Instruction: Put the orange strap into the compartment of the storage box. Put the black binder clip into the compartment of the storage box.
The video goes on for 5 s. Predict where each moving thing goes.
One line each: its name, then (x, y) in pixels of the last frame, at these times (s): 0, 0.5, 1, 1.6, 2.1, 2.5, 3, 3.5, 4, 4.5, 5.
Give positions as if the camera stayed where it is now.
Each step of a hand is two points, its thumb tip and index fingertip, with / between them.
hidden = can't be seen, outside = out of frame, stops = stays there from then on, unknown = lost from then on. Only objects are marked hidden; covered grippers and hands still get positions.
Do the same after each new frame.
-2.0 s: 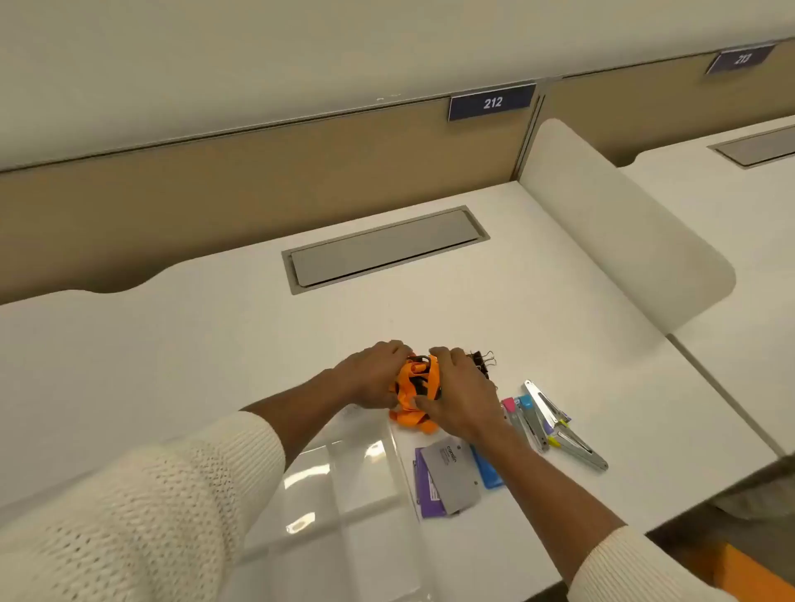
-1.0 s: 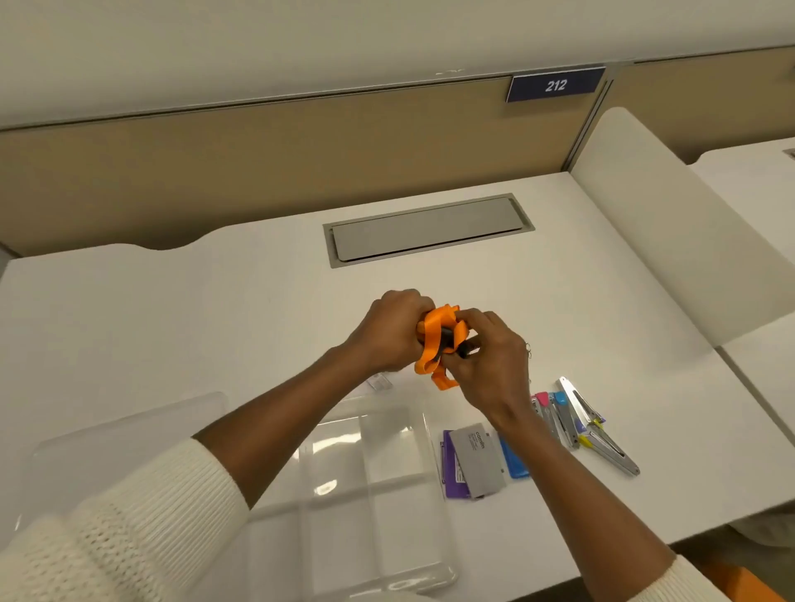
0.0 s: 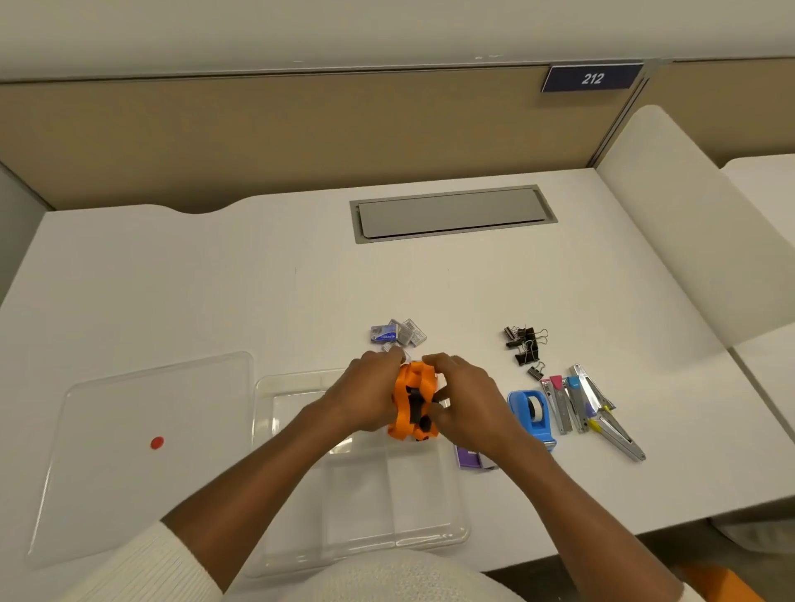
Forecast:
bunch of black binder clips: (525, 345) (525, 345) (525, 345) (525, 345) (524, 338) (522, 335) (525, 341) (511, 334) (500, 321) (460, 309) (353, 365)
left hand: (393, 400)/(402, 365) (399, 415)/(402, 411) (401, 414)/(400, 403) (490, 352)/(488, 327) (507, 352)/(541, 313) (512, 340)/(520, 322) (515, 348)/(524, 327) (510, 347)/(508, 328) (506, 337)/(499, 323) (470, 323)/(463, 312) (370, 380)/(360, 364)
right hand: (427, 404)/(422, 363) (411, 416)/(408, 402) (416, 417)/(419, 403) (529, 348)/(550, 345) (515, 351)/(542, 341) (523, 348)/(532, 334) (524, 356)/(539, 330) (538, 357)/(535, 336) (523, 373)/(528, 353) (516, 356)/(517, 348) (418, 363)/(414, 352)

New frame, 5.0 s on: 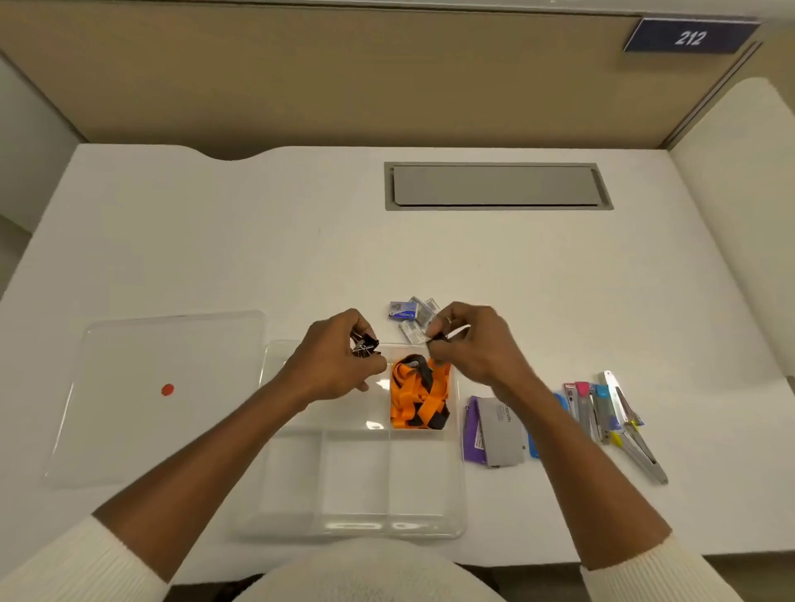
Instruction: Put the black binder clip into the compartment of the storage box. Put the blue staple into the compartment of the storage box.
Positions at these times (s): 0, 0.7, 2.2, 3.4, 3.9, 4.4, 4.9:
bunch of black binder clips: (364, 345) (356, 399) stops
small blue staple boxes: (412, 315) (412, 315) (441, 301) (325, 380) (299, 388) (276, 391) (275, 389)
left hand: (381, 362)/(373, 344) (364, 416)/(358, 376) (410, 326)/(408, 307) (314, 408)/(314, 379) (263, 398)/(243, 393) (253, 413)/(247, 418) (255, 411)/(247, 429)
right hand: (434, 352)/(431, 339) (372, 396)/(375, 356) (439, 312)/(445, 297) (329, 380)/(340, 350) (292, 393)/(302, 360) (291, 397)/(286, 381) (282, 383)/(288, 370)

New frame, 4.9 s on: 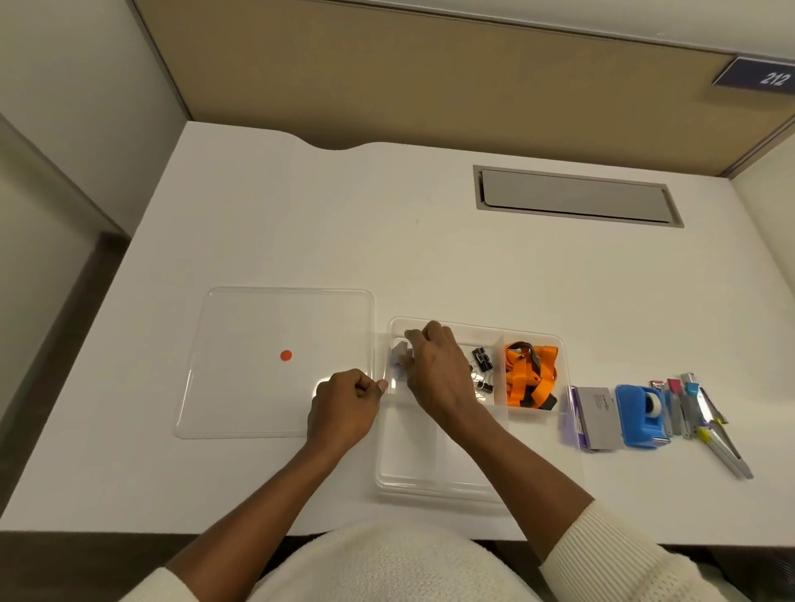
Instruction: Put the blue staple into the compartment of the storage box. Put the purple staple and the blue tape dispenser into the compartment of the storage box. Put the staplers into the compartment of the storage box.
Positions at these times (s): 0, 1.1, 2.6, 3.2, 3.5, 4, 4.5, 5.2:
small blue staple boxes: (399, 360) (416, 368) stops
purple and grey flat packs: (595, 418) (595, 418) (627, 434) (501, 457) (492, 464) (495, 450) (488, 450) (476, 435)
blue tape dispenser: (642, 415) (642, 415) (655, 426) (537, 444) (524, 439) (523, 437) (522, 441) (530, 466)
left hand: (384, 378)/(375, 394) (478, 394)/(458, 377) (621, 468)/(632, 389) (493, 489)/(509, 425) (447, 495)/(476, 446) (502, 488)/(505, 429) (474, 472)/(488, 439) (664, 451)/(659, 422)
right hand: (410, 354)/(413, 343) (530, 388)/(527, 381) (645, 433)/(692, 399) (528, 457)/(552, 412) (520, 463)/(542, 418) (523, 460)/(544, 414) (527, 467)/(539, 423) (722, 456)/(751, 423)

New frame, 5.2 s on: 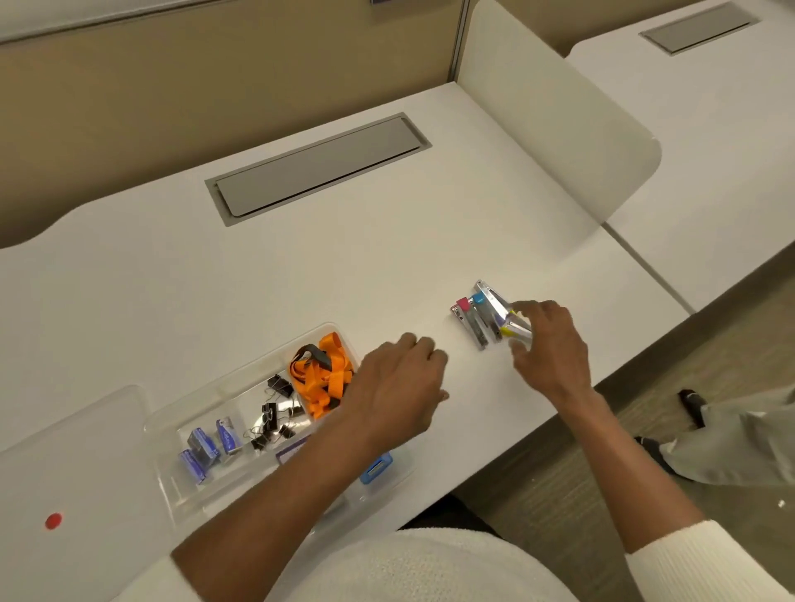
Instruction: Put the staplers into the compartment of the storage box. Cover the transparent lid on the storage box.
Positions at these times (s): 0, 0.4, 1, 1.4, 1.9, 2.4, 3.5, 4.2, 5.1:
pink and blue metal staplers: (475, 319) (477, 299) (478, 342) (474, 333) (371, 355) (228, 507) (236, 545) stops
yellow-tipped metal staplers: (509, 319) (511, 318) (498, 290) (485, 287) (422, 313) (258, 461) (207, 521) (231, 503) (243, 521)
left hand: (445, 389)/(433, 364) (474, 332)/(485, 317) (468, 321)/(465, 326) (447, 334)/(447, 335) (372, 366)/(353, 354) (218, 529)/(208, 523) (186, 520)/(167, 545) (180, 522)/(167, 550) outside
right hand: (513, 349)/(519, 308) (521, 344)/(521, 312) (499, 301)/(501, 284) (488, 300)/(491, 286) (413, 314)/(418, 304) (248, 471)/(247, 447) (208, 549)/(207, 477) (228, 569)/(211, 547) (75, 582)/(88, 529)

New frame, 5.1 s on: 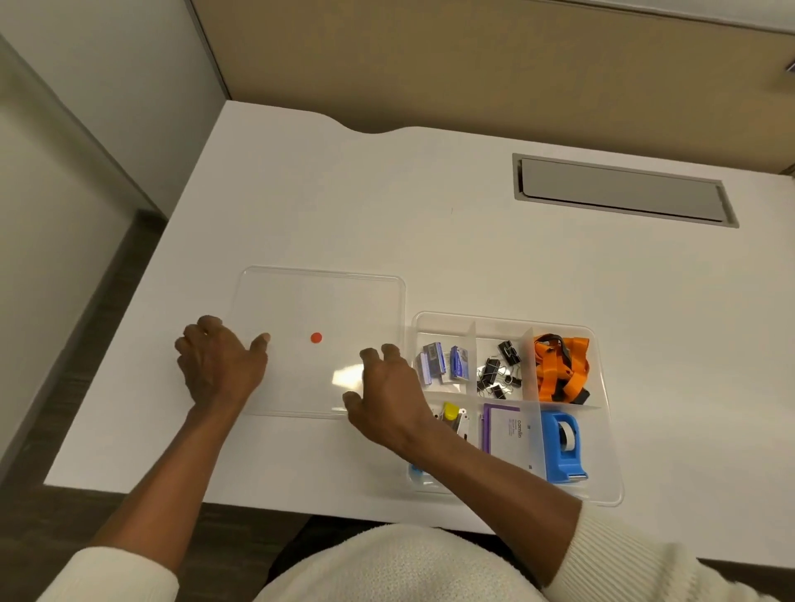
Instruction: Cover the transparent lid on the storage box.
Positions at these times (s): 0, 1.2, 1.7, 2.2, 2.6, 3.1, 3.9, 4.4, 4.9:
transparent lid with red dot: (316, 338) (282, 320) (479, 374) (496, 398) stops
left hand: (267, 343)/(219, 336) (182, 344)/(189, 336) (374, 360)/(380, 353) (412, 386)/(401, 375) (421, 402)/(406, 388) (443, 392)/(402, 365) (489, 394)/(443, 331) (495, 389)/(446, 314) (495, 385)/(448, 312)
right hand: (351, 393)/(365, 363) (315, 394)/(343, 326) (515, 424)/(565, 368) (534, 452)/(574, 411) (563, 435)/(589, 390) (566, 436)/(597, 386) (552, 402)/(592, 343) (537, 394)/(576, 335) (534, 392)/(570, 335)

